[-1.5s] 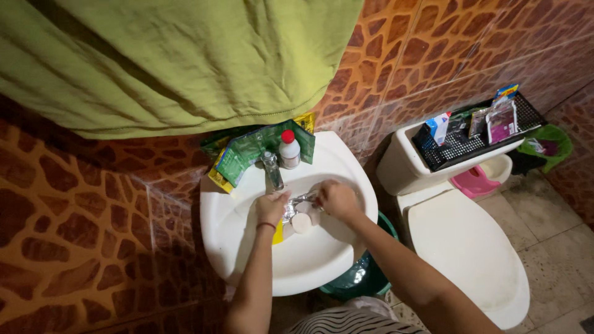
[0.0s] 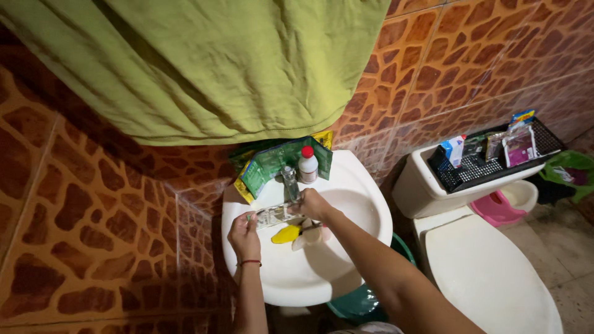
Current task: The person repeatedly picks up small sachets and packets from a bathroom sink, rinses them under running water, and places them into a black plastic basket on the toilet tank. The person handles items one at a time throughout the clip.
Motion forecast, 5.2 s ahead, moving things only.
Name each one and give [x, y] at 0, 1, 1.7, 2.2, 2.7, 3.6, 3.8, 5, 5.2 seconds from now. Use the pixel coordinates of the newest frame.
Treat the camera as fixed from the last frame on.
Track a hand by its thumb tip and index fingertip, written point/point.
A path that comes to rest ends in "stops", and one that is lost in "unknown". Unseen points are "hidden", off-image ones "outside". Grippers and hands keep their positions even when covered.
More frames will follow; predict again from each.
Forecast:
silver foil sachet with green edge: [277, 215] [314, 201] [290, 215] [287, 214] [290, 213] [326, 206] [320, 210] [311, 213] [312, 203]
left hand: [255, 215]/[253, 212] [300, 205]/[303, 204] [284, 212]/[280, 208] [280, 211]/[274, 211] [281, 210]/[276, 209] [307, 195]/[302, 205] [298, 200]/[293, 207] [304, 217]/[303, 216] [292, 210]/[297, 206]
right hand: [291, 211]/[296, 208] [332, 197]/[325, 193] [296, 210]/[298, 204] [294, 209]/[289, 203] [294, 208]/[290, 202] [329, 199]/[329, 200] [330, 201]/[325, 202] [326, 204]/[320, 203] [330, 198]/[323, 197]

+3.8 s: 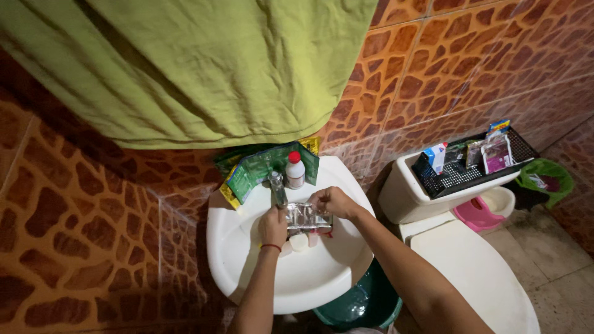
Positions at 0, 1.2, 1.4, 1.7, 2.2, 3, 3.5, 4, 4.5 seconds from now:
silver foil sachet with green edge: [307, 216] [298, 219] [299, 209] [315, 199] [413, 155] [446, 161] [467, 172] stops
left hand: [286, 206]/[281, 213] [291, 224]/[290, 222] [279, 216]/[285, 212] [274, 211]/[278, 206] [285, 210]/[286, 207] [286, 201]/[290, 202] [283, 195]/[291, 195] [272, 210]/[277, 210] [269, 214]/[274, 222]
right hand: [317, 207]/[312, 208] [313, 210]/[307, 209] [316, 204]/[309, 203] [334, 196]/[328, 194] [434, 149]/[428, 142] [458, 158]/[452, 152] [408, 166]/[404, 161] [306, 217]/[298, 217] [281, 219]/[274, 215]

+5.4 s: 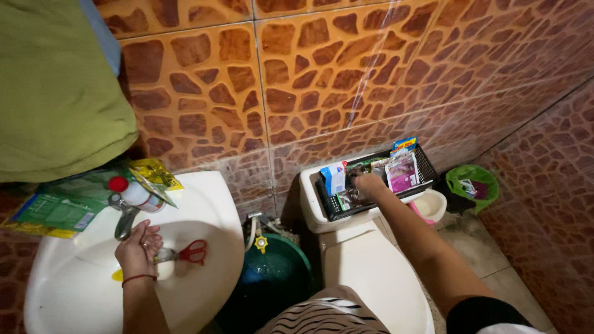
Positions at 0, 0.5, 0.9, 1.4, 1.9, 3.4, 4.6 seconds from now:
silver foil sachet with green edge: [355, 196] [351, 178] [347, 172] [355, 169] [356, 189] [354, 180] [329, 182]
left hand: [141, 225]/[148, 223] [138, 220]/[144, 219] [248, 201]/[242, 196] [340, 218]/[338, 213] [340, 219]/[338, 213] [334, 206]/[334, 194] [117, 225]/[131, 231]
right hand: [358, 194]/[358, 185] [364, 172]/[360, 169] [362, 168]/[356, 165] [364, 164]/[364, 163] [374, 177]/[370, 170] [355, 171]/[359, 166] [142, 224]/[137, 227]

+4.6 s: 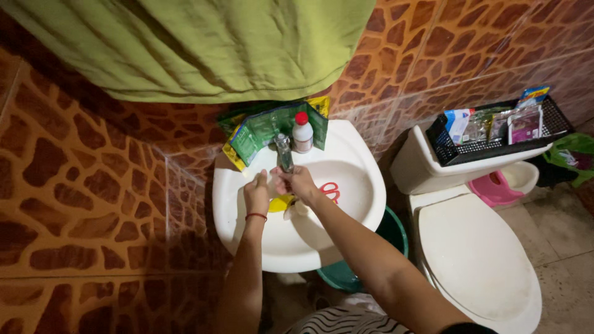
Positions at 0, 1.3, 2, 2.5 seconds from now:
left hand: [265, 172]/[273, 179] [296, 169]/[299, 175] [278, 172]/[285, 172] [287, 170]/[292, 176]
right hand: [283, 172]/[278, 175] [331, 192]/[327, 182] [290, 172]/[285, 174] [326, 151]/[332, 146]

